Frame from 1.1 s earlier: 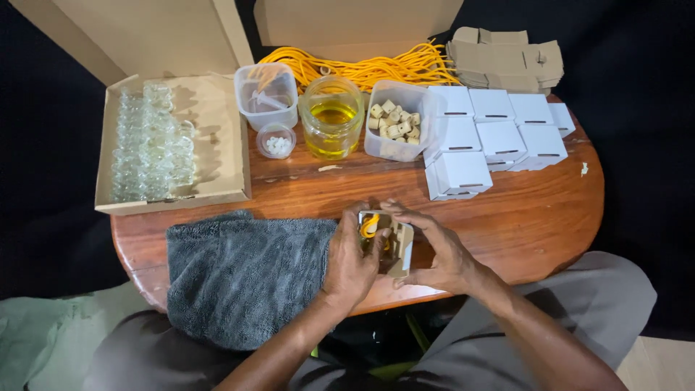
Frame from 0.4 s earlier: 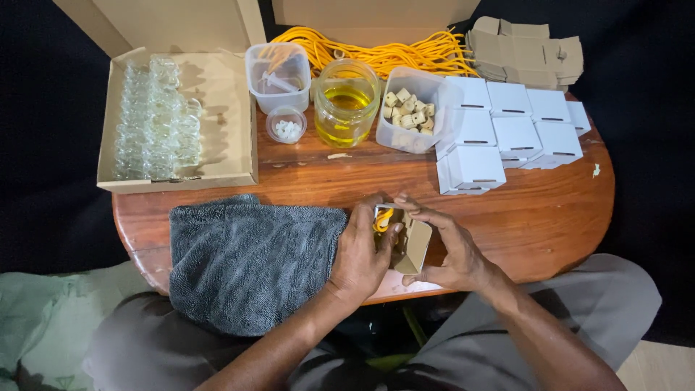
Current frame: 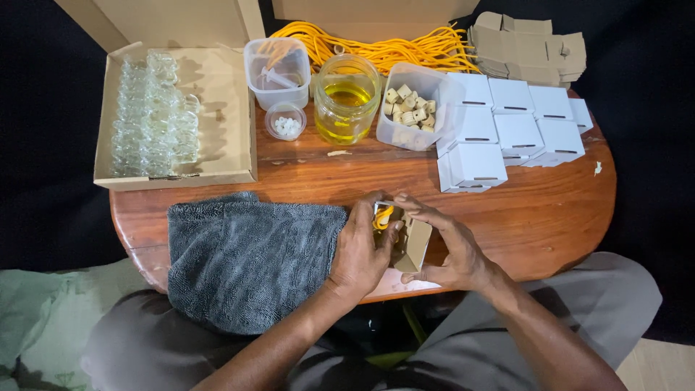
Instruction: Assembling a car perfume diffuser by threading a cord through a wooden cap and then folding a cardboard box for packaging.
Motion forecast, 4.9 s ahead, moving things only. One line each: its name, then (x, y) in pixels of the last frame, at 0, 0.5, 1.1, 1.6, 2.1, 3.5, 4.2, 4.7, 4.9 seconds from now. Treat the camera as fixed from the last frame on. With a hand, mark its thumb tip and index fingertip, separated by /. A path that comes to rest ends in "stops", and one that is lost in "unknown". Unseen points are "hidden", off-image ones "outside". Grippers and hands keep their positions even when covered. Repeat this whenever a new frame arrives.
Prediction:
left hand: (398, 223)/(384, 195) (400, 223)/(386, 197) (394, 219)/(389, 197) (396, 221)/(388, 195) (385, 224)/(387, 186) (386, 218)/(401, 192) (385, 209)/(401, 192) (395, 219)/(394, 192) (400, 220)/(400, 196)
right hand: (393, 280)/(405, 212) (397, 273)/(405, 208) (397, 269)/(411, 206) (392, 267)/(408, 205) (389, 256)/(407, 192) (389, 256)/(399, 209) (388, 251)/(394, 205) (390, 252)/(408, 198) (393, 250)/(400, 203)

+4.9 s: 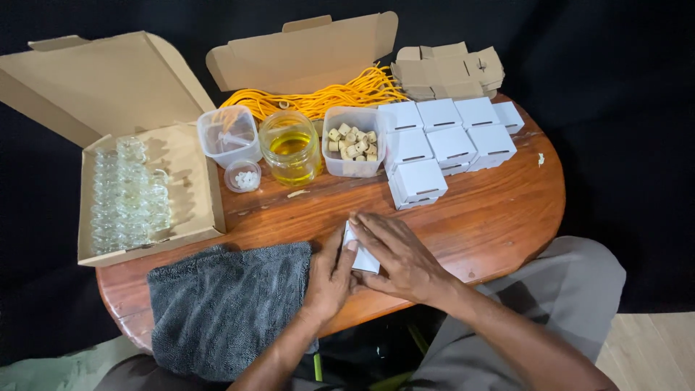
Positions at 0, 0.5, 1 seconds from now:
left hand: (356, 245)/(356, 222) (346, 238)/(356, 230) (371, 263)/(364, 234)
right hand: (354, 274)/(350, 230) (356, 277)/(353, 231) (378, 251)/(362, 236)

